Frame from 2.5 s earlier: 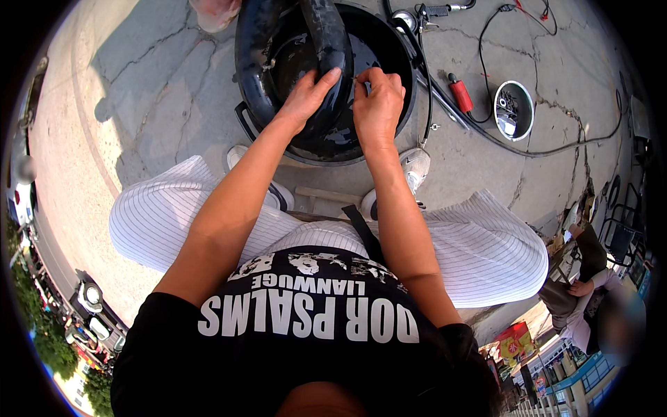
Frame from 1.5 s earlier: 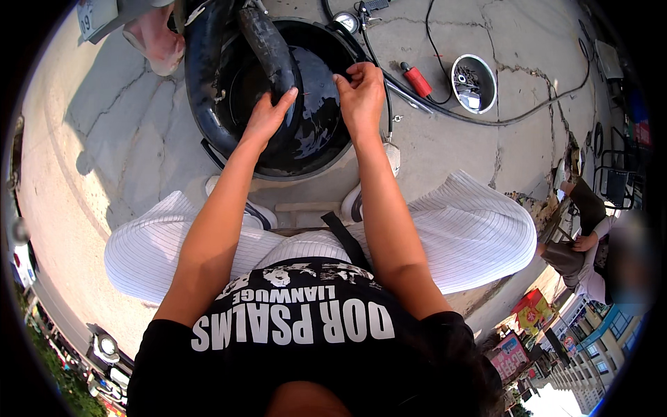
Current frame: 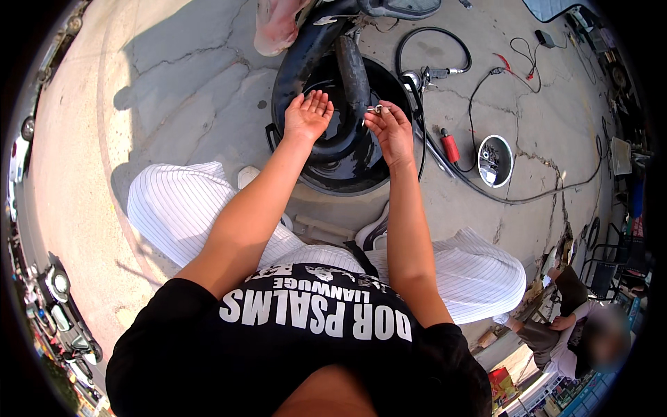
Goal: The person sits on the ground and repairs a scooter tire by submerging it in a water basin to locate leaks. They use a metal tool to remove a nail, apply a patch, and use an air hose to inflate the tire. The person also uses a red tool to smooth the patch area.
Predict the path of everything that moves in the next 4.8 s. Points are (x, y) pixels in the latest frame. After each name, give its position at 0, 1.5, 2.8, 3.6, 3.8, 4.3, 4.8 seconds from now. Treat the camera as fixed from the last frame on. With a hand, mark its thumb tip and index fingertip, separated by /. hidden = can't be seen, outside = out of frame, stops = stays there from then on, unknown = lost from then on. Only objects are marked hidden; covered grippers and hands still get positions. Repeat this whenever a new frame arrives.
black rubber inner tube: (352, 94) (290, 90) (292, 84) (292, 86) stops
small metal valve tool: (377, 109) (314, 101) stops
right hand: (384, 108)/(381, 101) (321, 91)/(319, 109) (315, 98)/(324, 105) (317, 97)/(319, 95) (319, 99)/(321, 98) (322, 102)/(322, 98) (322, 107)/(322, 101)

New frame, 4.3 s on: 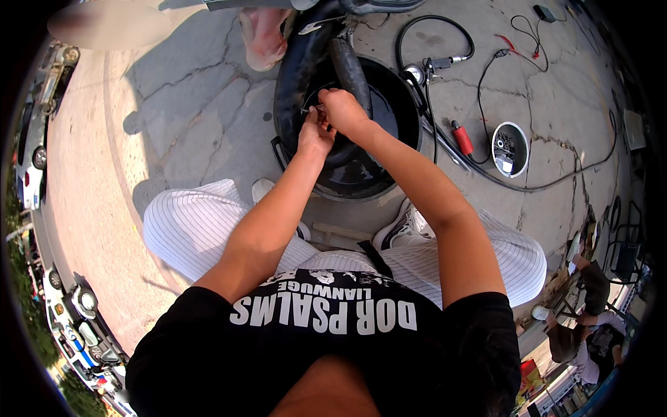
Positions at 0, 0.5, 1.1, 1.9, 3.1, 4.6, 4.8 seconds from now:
right hand: (325, 109)/(324, 105) (325, 114)/(325, 107) (314, 103)/(322, 119) (316, 105)/(315, 114) (321, 103)/(330, 104) (321, 100)/(327, 98) (317, 96)/(324, 95)

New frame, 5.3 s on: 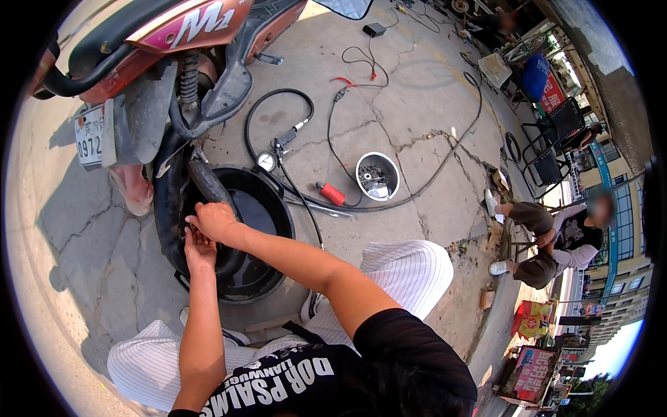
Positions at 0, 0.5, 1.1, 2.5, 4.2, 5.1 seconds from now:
black rubber inner tube: (171, 219) (170, 220) (171, 227) (216, 227) (205, 225) (210, 218)
small metal valve tool: hidden (197, 219) hidden (331, 235) stops
left hand: (186, 228)/(192, 224) (184, 226)/(191, 227) (182, 226)/(189, 222) (169, 210)/(175, 214) (136, 244)/(140, 246) (195, 224)/(193, 221)
right hand: (194, 221)/(201, 215) (200, 207)/(199, 206) (190, 225)/(190, 222) (348, 200)/(339, 188) (223, 220)/(224, 210) (265, 159)/(263, 160)

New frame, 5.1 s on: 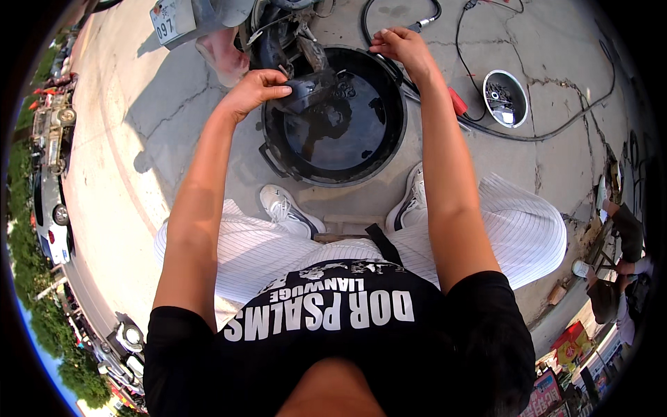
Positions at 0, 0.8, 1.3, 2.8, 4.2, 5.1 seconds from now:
black rubber inner tube: (307, 90) (322, 63) (361, 31) (292, 112) (273, 109) (274, 121)
black plastic water basin: (333, 118) (334, 119) (314, 128) (208, 139) stops
left hand: (289, 94)/(288, 91) (280, 146)/(272, 142) (252, 149)/(256, 141) (245, 110)/(259, 123) (264, 109)/(248, 101) (241, 76)/(251, 76)
right hand: (380, 40)/(378, 41) (365, 45)/(347, 47) (401, 9)/outside (306, 121)/(298, 123) (337, 8)/(330, 10) (316, 123)/(300, 123)

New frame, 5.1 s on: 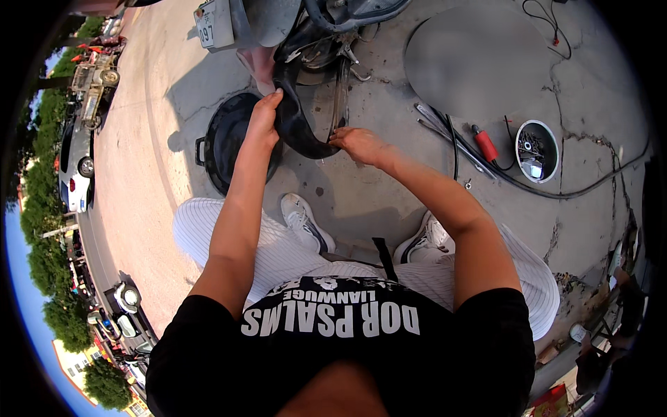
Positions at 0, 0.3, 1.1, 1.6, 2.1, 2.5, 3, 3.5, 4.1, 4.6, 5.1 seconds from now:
black rubber inner tube: (304, 138) (337, 132) (351, 114) (328, 96) (362, 110) (357, 109) (349, 97) (357, 95) (356, 115) (348, 94) (363, 109)
left hand: (279, 90)/(289, 91) (294, 106)/(298, 106) (350, 127)/(353, 122) (322, 87)/(326, 97) (352, 102)/(358, 113) (351, 102)/(355, 115) (350, 115)/(349, 118) (358, 120)/(357, 118) (358, 126)/(357, 122) (351, 87)/(351, 86) (361, 112)/(370, 105)
right hand: (345, 146)/(330, 143) (382, 128)/(370, 126) (373, 87)/(374, 105) (345, 88)/(341, 80) (367, 112)/(368, 111) (364, 109)/(361, 110) (346, 93)/(346, 98) (356, 81)/(356, 88) (350, 94)/(341, 95) (355, 106)/(349, 106) (378, 112)/(382, 112)

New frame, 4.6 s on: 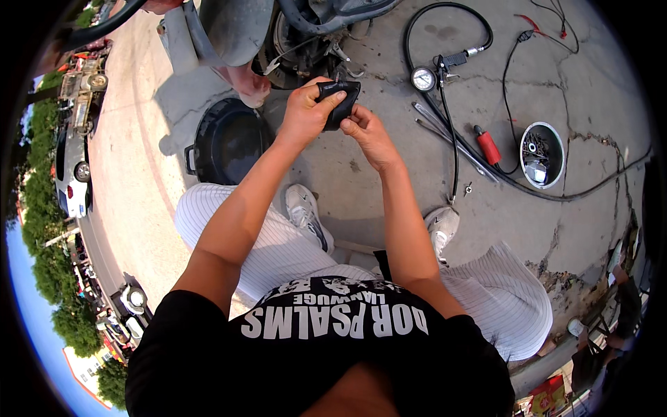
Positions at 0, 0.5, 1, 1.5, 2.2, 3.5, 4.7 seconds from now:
black rubber inner tube: (338, 102) (355, 119) (355, 123) (357, 124) (352, 126) (347, 122) (350, 120)
red rotary grinding tool: (488, 147) (488, 147) (488, 147) (488, 147) (488, 147) (484, 139) (371, 165)
left hand: (341, 95)/(340, 93) (354, 122)/(363, 114) (355, 126)/(361, 120) (355, 128)/(362, 122) (353, 132)/(360, 125) (351, 127)/(354, 119) (353, 126)/(363, 117)
right hand: (346, 116)/(340, 114) (372, 119)/(376, 118) (373, 116)/(376, 115) (401, 79)/(397, 87) (407, 81)/(413, 84) (479, 147)/(491, 135) (364, 159)/(377, 145)

